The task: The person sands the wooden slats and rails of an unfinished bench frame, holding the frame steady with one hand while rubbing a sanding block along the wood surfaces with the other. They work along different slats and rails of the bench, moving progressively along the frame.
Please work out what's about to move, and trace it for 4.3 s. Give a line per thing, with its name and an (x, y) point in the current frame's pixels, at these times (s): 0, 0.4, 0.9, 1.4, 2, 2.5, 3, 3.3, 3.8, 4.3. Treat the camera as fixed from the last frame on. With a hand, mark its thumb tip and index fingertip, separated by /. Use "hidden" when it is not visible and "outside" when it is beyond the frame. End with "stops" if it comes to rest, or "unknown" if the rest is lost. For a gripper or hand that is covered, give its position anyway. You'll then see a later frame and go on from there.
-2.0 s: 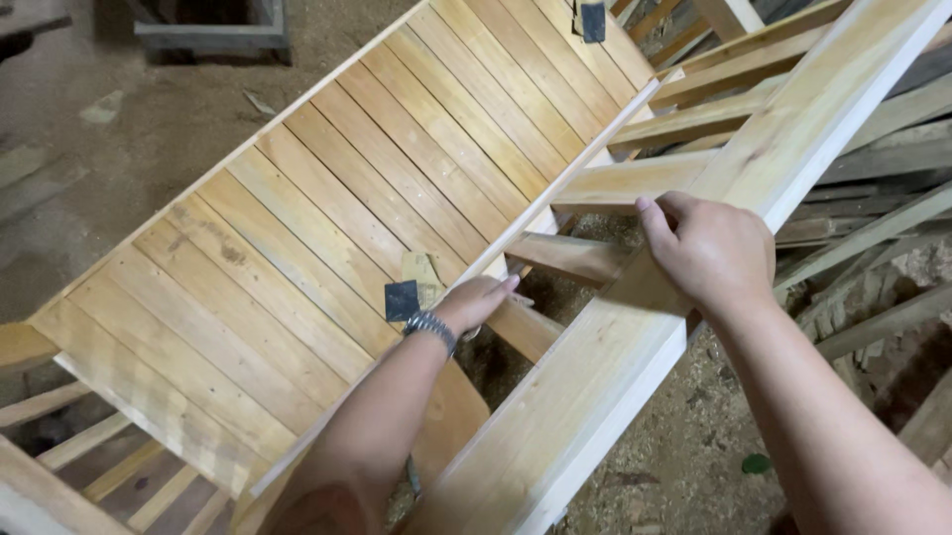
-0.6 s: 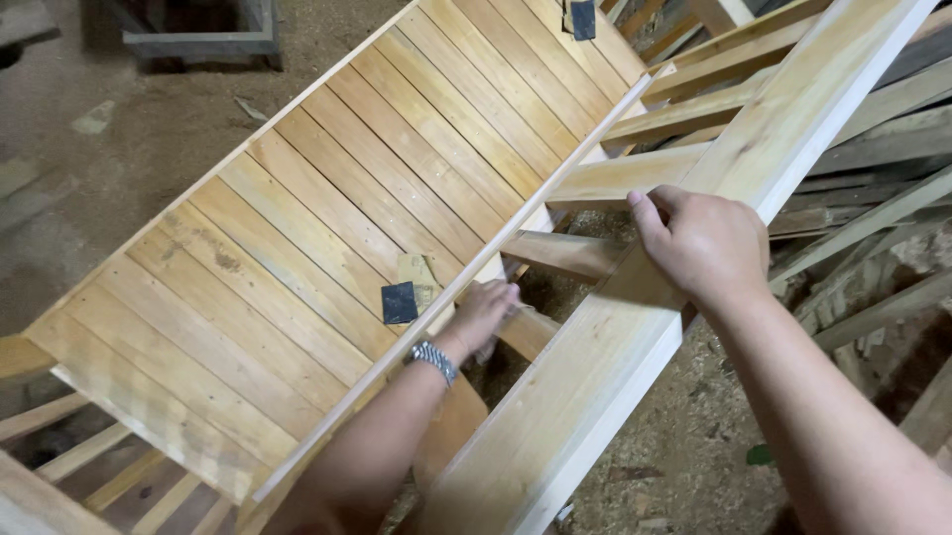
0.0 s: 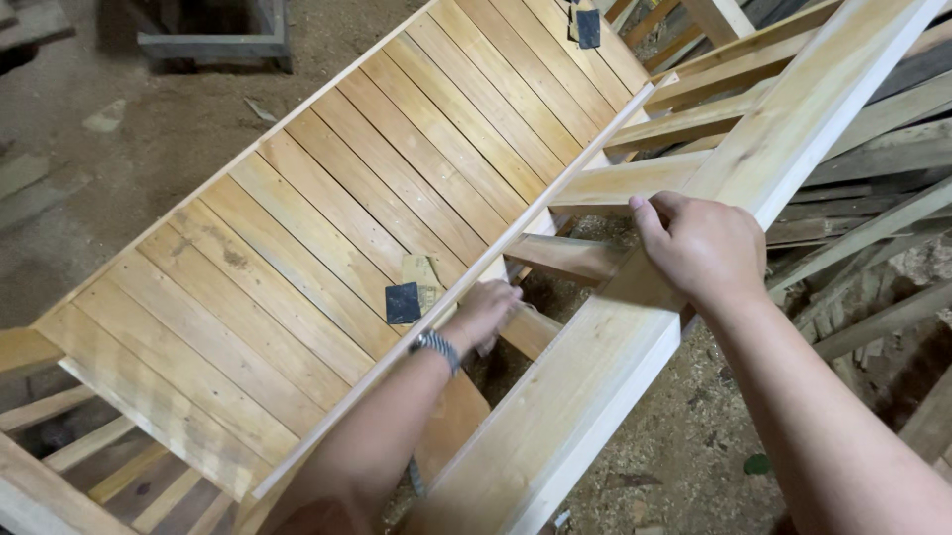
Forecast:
worn folded piece of sandpaper: (498, 321) (514, 325) (504, 289) (495, 291) (468, 280) (483, 281) (495, 283) (523, 283) (523, 284) (521, 298)
left hand: (517, 294)/(514, 303) (544, 317)/(551, 319) (522, 297)/(503, 282) (516, 290)/(502, 283) (489, 281)/(486, 291) (500, 289)/(474, 286) (518, 287)/(504, 281) (552, 289)/(543, 274) (557, 287)/(553, 272) (569, 310)/(577, 278)
right hand: (638, 203)/(651, 216) (636, 202)/(648, 212) (635, 203)/(649, 217) (633, 201)/(644, 210) (631, 199)/(643, 214) (632, 201)/(644, 212) (631, 199)/(642, 210) (630, 200)/(642, 208) (627, 196)/(638, 203) (616, 181)/(630, 190)

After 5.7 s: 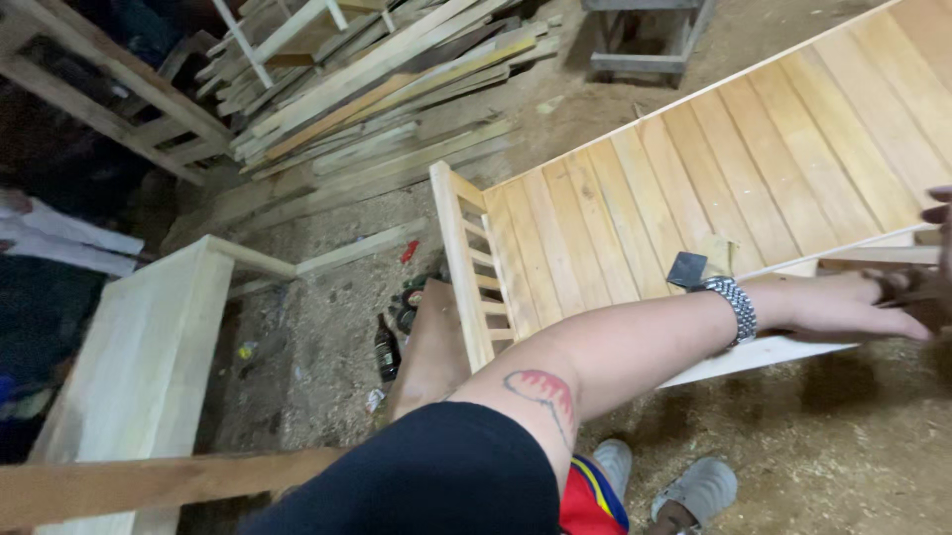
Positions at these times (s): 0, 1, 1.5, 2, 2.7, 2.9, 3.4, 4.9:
worn folded piece of sandpaper: (890, 282) (827, 295) (814, 298) (784, 319) (722, 347) (721, 321) stops
left hand: outside/(946, 301) (848, 312)/(855, 295) (822, 315)/(823, 324) (798, 345)/(791, 377) (741, 351)/(776, 341) (751, 329)/(765, 332) (743, 320)/(741, 328) (746, 320)/(757, 330)
right hand: (949, 174)/(915, 175) (896, 200)/(912, 219) (864, 221)/(886, 237) (880, 228)/(900, 240) (900, 244)/(919, 265) (898, 246)/(919, 269) (854, 279)/(868, 284) (859, 292)/(893, 301)

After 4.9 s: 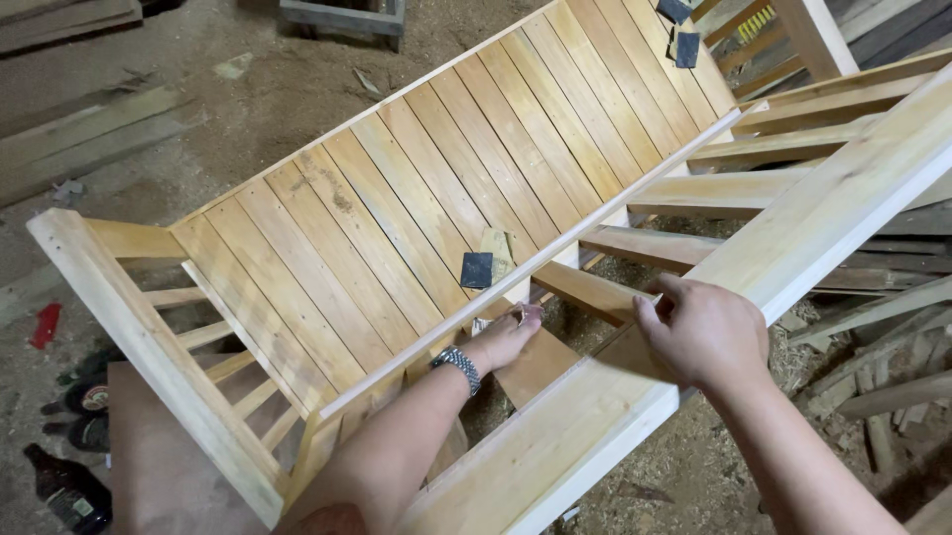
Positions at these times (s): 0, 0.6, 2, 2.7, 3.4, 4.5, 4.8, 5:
worn folded piece of sandpaper: (516, 317) (538, 343) (530, 357) (552, 361) (545, 356) (551, 347) (550, 356) (540, 348)
left hand: (539, 322)/(541, 321) (557, 352)/(571, 338) (564, 341)/(570, 345) (557, 355)/(582, 332) (495, 381)/(558, 339) (533, 365)/(568, 345) (558, 359)/(565, 349) (558, 358)/(564, 350)

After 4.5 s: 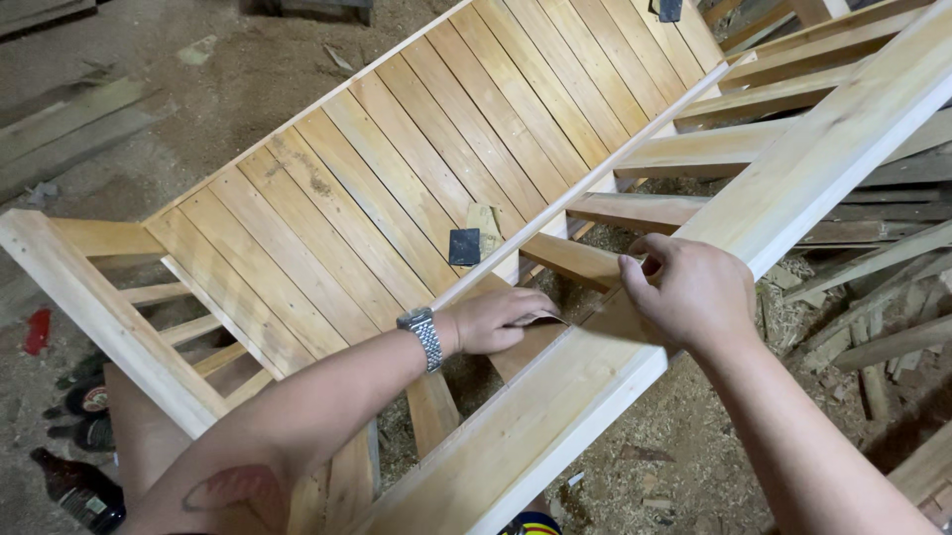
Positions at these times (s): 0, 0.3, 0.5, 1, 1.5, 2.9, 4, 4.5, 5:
worn folded piece of sandpaper: (538, 318) (538, 327) (529, 319) (547, 308) (528, 292) (505, 295) (548, 314) (538, 318) (526, 306)
left hand: (521, 337)/(556, 315) (546, 329)/(554, 319) (547, 328)/(553, 321) (540, 331)/(556, 310) (545, 321)/(557, 305) (524, 306)/(520, 298) (541, 351)/(551, 314) (539, 339)/(550, 307) (541, 325)/(545, 295)

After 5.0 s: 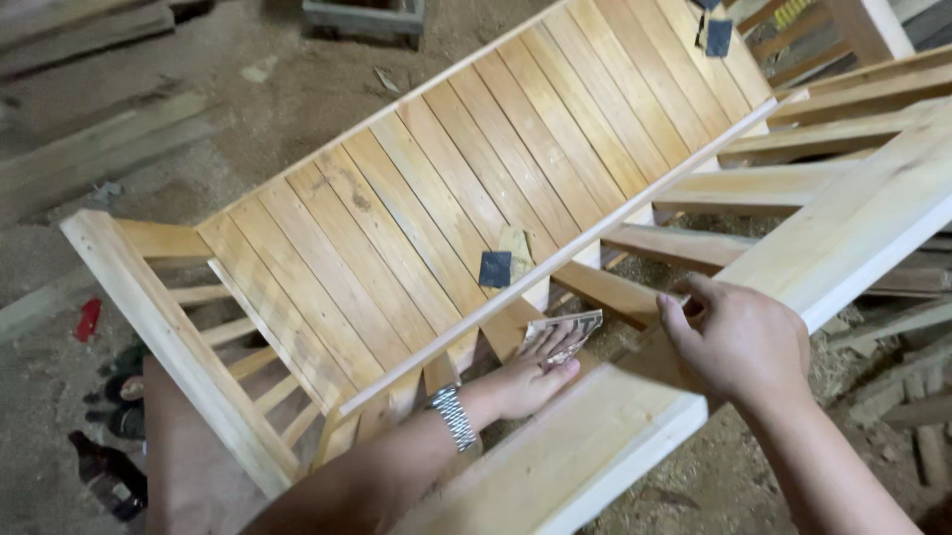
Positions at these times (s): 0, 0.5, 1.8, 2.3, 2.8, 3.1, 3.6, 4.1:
worn folded piece of sandpaper: (556, 336) (510, 309) (519, 325) (508, 326) (498, 320) (525, 330) (545, 326) (539, 326)
left hand: (571, 358)/(576, 326) (530, 311)/(520, 297) (535, 330)/(534, 315) (535, 333)/(530, 318) (526, 336)/(529, 334) (543, 341)/(549, 342) (561, 340)/(568, 334) (558, 344)/(572, 313)
right hand: (663, 303)/(675, 296) (662, 303)/(683, 293) (655, 289)/(663, 284) (579, 353)/(599, 338) (573, 351)/(590, 336) (578, 338)/(588, 329) (606, 322)/(621, 312) (615, 325)/(630, 319)

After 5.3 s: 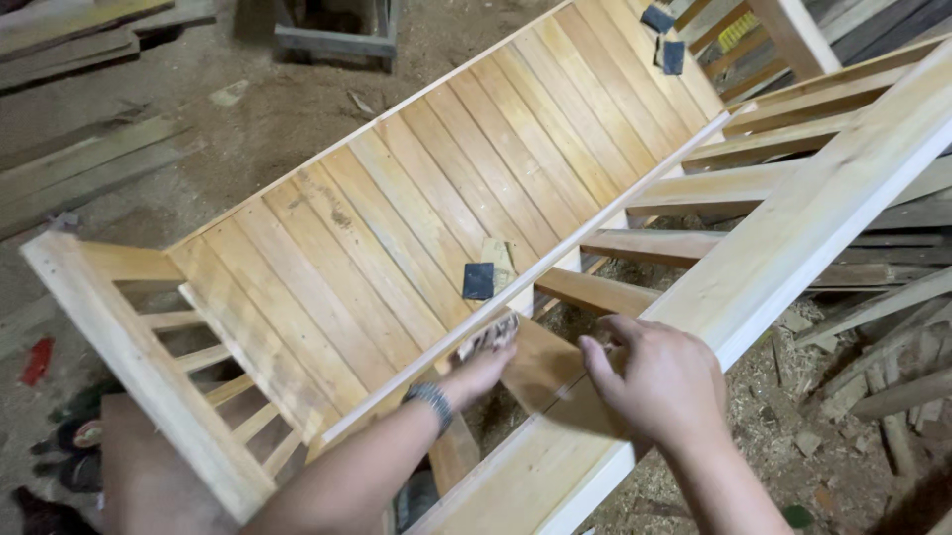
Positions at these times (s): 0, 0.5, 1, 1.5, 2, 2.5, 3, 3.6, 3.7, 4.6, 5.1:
worn folded piece of sandpaper: (489, 336) (504, 336) (497, 329) (502, 335) (502, 329) (516, 326) (553, 352) (550, 389) (544, 393) (471, 434) (460, 418)
left hand: (513, 346)/(497, 322) (520, 356)/(526, 327) (518, 346)/(523, 320) (516, 345)/(521, 325) (518, 340)/(525, 321) (533, 336)/(536, 311) (565, 390)/(581, 368) (554, 428)/(571, 392) (549, 433)/(566, 389) (494, 464)/(508, 464) (460, 452)/(467, 458)
right hand: (586, 342)/(608, 334) (585, 339)/(605, 331) (586, 345)/(605, 334) (587, 347)/(607, 335) (587, 347)/(609, 335) (588, 345)/(608, 339) (589, 331)/(609, 326) (602, 308)/(614, 295) (601, 308)/(613, 296) (495, 397)/(511, 392) (501, 384)/(513, 381)

